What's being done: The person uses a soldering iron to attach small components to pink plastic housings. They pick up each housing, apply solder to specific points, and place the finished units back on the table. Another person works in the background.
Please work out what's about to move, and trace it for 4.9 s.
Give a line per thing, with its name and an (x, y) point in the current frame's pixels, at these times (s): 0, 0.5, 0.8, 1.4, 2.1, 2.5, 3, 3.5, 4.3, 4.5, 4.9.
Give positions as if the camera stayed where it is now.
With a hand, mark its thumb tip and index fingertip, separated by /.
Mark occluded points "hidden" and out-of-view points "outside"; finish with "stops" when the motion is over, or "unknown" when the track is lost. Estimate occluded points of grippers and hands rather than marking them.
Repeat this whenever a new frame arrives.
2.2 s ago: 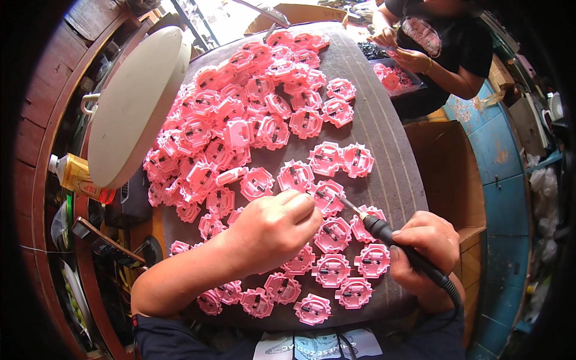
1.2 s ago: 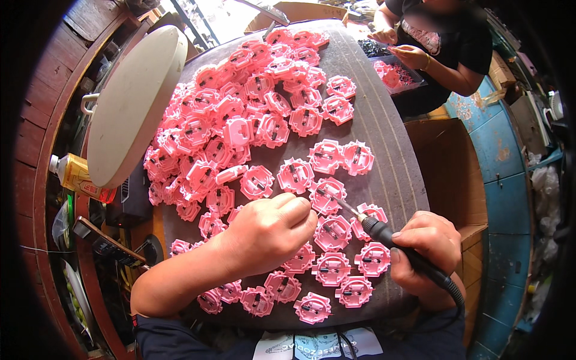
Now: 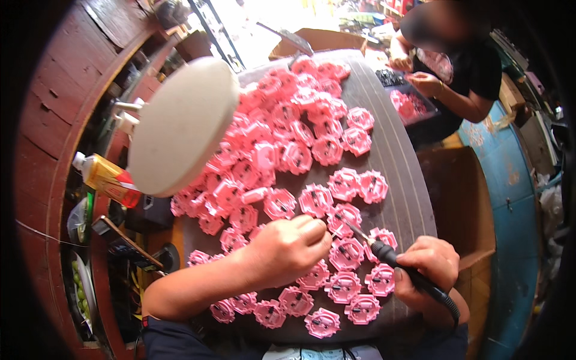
black soldering iron: (396, 262) (400, 258) (404, 244) (362, 234) (336, 231) (334, 230) (334, 231) (332, 232) (329, 236) (329, 235) (335, 241)
thin solder wire: (337, 231) (312, 232) (274, 247) (280, 217) (276, 209) (276, 207) (276, 207) (272, 208) (272, 210) (271, 210) (278, 214)
left hand: (315, 253)/(325, 238) (293, 256)/(300, 247) (261, 262)/(263, 252) (271, 235)/(273, 227) (266, 228)/(266, 221) (265, 227)/(266, 219) (265, 224)/(260, 221) (261, 227)/(261, 219) (263, 229)/(262, 220) (262, 229)/(261, 219) (264, 231)/(265, 225)
right hand: (397, 267)/(401, 258) (395, 259)/(402, 254) (395, 249)/(404, 240) (365, 247)/(362, 230) (337, 250)/(333, 226) (335, 250)/(330, 228) (336, 251)/(330, 229) (334, 254)/(330, 230) (329, 259)/(323, 233) (332, 257)/(326, 232) (339, 256)/(332, 237)

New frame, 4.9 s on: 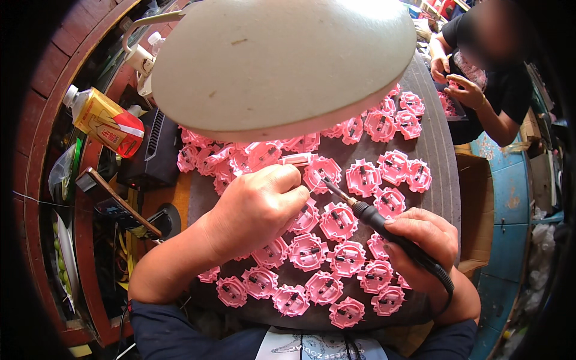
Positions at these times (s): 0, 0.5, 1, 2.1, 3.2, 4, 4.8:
black soldering iron: (385, 228) (384, 228) (385, 227) (386, 227) (403, 262) stops
thin solder wire: (315, 186) (316, 187) (316, 187) (314, 186) (335, 217) stops
left hand: (295, 203)/(299, 197) (297, 203)/(302, 195) (299, 201)/(303, 195) (298, 203)/(300, 196) (311, 235)/(324, 223) (306, 233)/(317, 222) (312, 235)/(326, 221)
right hand: (382, 244)/(386, 224) (381, 246)/(385, 225) (382, 245)/(386, 225) (384, 246)/(388, 224) (400, 272)/(408, 257) stops

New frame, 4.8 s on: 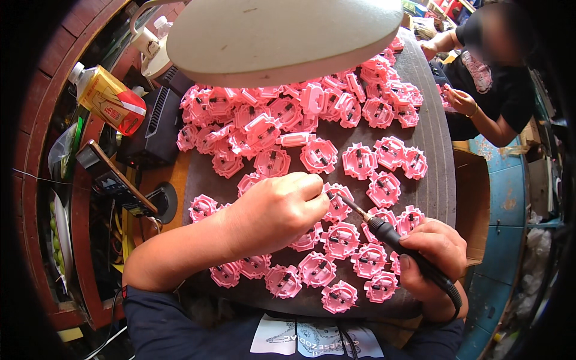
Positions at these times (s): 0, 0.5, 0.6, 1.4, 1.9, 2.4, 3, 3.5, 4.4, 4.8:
thin solder wire: (332, 197) (333, 197) (333, 197) (331, 199) (337, 209) (338, 207) (329, 211) (330, 209) (319, 213) (317, 211)
left hand: (306, 216)/(322, 202) (309, 213)/(323, 201) (309, 213)/(320, 202) (307, 217)/(317, 205) (310, 228)/(322, 215) (313, 224)/(324, 212) (304, 229)/(315, 215) (308, 227)/(318, 213) (305, 221)/(305, 216) (304, 222)/(307, 216)
right hand: (398, 256)/(403, 239) (398, 257)/(403, 239) (398, 257)/(403, 239) (400, 257)/(405, 241) (405, 262)/(413, 246) (404, 263)/(411, 247) (397, 268)/(405, 251) (395, 263)/(402, 249) (394, 259)/(402, 249) (389, 255)/(399, 247)

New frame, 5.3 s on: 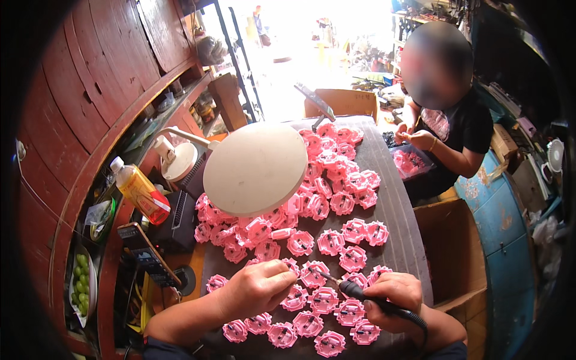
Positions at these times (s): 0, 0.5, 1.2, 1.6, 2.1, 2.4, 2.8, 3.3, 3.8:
black soldering iron: (365, 296) (366, 297) (362, 300) (377, 298) (398, 296) (395, 303) (400, 307) (401, 303) (407, 286)
thin solder wire: (304, 275) (313, 282) (311, 280) (298, 287) (49, 210) (51, 205) (53, 207) (51, 198) hidden
left hand: (294, 286)/(294, 281) (295, 297)/(300, 288) (294, 294)/(298, 285) (284, 301)/(288, 293) (192, 202)/(187, 196) (182, 190)/(177, 178) (187, 194)/(178, 181) (191, 191)/(186, 180) (193, 216)/(188, 206)
right hand: (366, 303)/(366, 292) (370, 305)/(369, 293) (368, 307)/(366, 294) (383, 311)/(387, 295) (408, 316)/(411, 295) (402, 320)/(407, 301) (406, 326)/(412, 305) (413, 325)/(416, 301) (426, 305)/(427, 284)

